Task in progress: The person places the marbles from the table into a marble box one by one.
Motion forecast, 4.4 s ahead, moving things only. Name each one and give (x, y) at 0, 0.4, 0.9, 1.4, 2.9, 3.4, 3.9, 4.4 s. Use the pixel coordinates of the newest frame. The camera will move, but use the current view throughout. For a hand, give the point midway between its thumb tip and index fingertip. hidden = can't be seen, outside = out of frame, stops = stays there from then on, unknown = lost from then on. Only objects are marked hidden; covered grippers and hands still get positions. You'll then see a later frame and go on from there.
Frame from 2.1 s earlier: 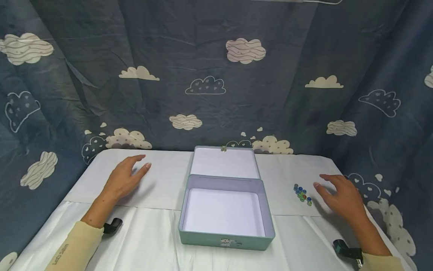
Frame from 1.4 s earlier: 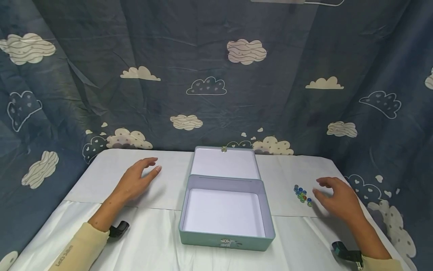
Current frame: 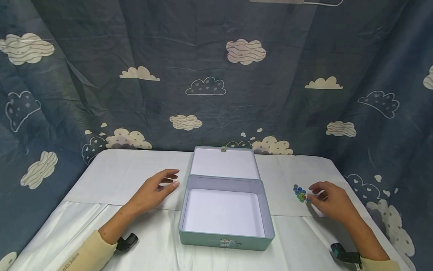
clear yellowish glass marble: (309, 203) (308, 203) (307, 203) (306, 203) (308, 199) (302, 193) (295, 193) (286, 195)
left hand: (186, 176) (191, 179) (196, 184) stops
right hand: (313, 192) (312, 195) (312, 197) (310, 200) (314, 196) (307, 193) (299, 193) (291, 195)

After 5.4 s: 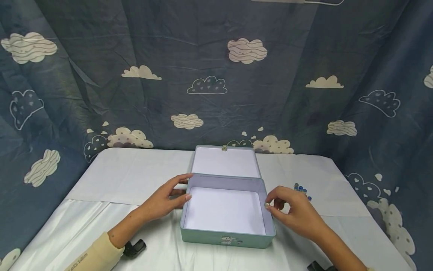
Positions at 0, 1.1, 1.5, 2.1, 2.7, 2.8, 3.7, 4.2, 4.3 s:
clear yellowish glass marble: (267, 205) (258, 218) stops
right hand: (271, 205) (273, 202) (282, 196) (294, 190) (304, 188) (306, 188) (315, 193) (313, 197) (313, 197)

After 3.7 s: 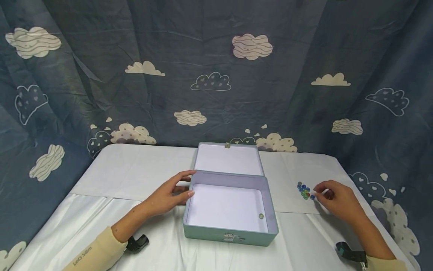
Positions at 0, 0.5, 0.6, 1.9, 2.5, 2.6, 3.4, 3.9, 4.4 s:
blue glass marble: (313, 196) (311, 196) (311, 196) (307, 192) (301, 191) (300, 191) (291, 193) (287, 195) (281, 197)
right hand: (319, 192) (317, 196) (316, 196) (312, 192) (306, 190) (305, 190) (295, 193) (292, 195) (286, 198)

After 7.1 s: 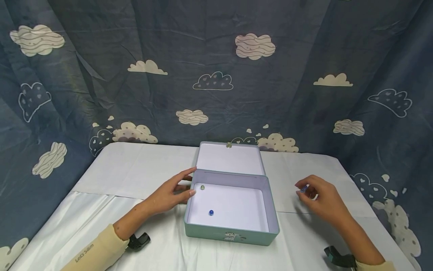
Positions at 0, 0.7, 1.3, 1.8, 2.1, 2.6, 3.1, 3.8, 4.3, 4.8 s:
red glass marble: hidden hidden (309, 194) (309, 194) (310, 193) (310, 194) (308, 192) (299, 189) (289, 190) (279, 194)
right hand: (302, 189) (313, 189) (314, 194) (314, 194) (315, 195) (315, 196) (312, 192) (304, 190) (294, 190) (285, 194)

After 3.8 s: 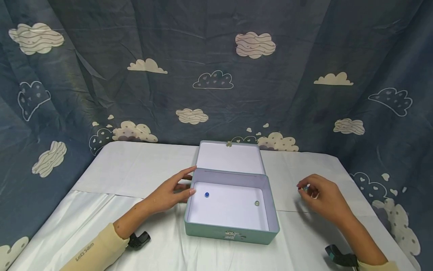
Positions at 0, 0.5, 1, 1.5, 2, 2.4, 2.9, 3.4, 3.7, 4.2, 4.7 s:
red glass marble: (299, 188) (290, 189) (280, 193) (274, 194) (272, 194) (239, 196) stops
right hand: (304, 189) (294, 190) (285, 193) (278, 195) (276, 194) (278, 193) (293, 186) (303, 185) (306, 185) (313, 187) (313, 192)

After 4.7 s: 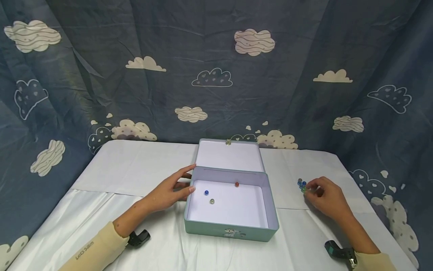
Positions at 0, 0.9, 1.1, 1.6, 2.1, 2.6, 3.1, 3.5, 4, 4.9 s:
green glass marble: (306, 192) (305, 191) (304, 190) (298, 188) (288, 191) (279, 197) (274, 206) (272, 206) (257, 209) (257, 209)
right hand: (312, 189) (311, 191) (310, 190) (303, 188) (293, 190) (284, 197) (278, 206) (276, 206) (279, 203) (303, 185)

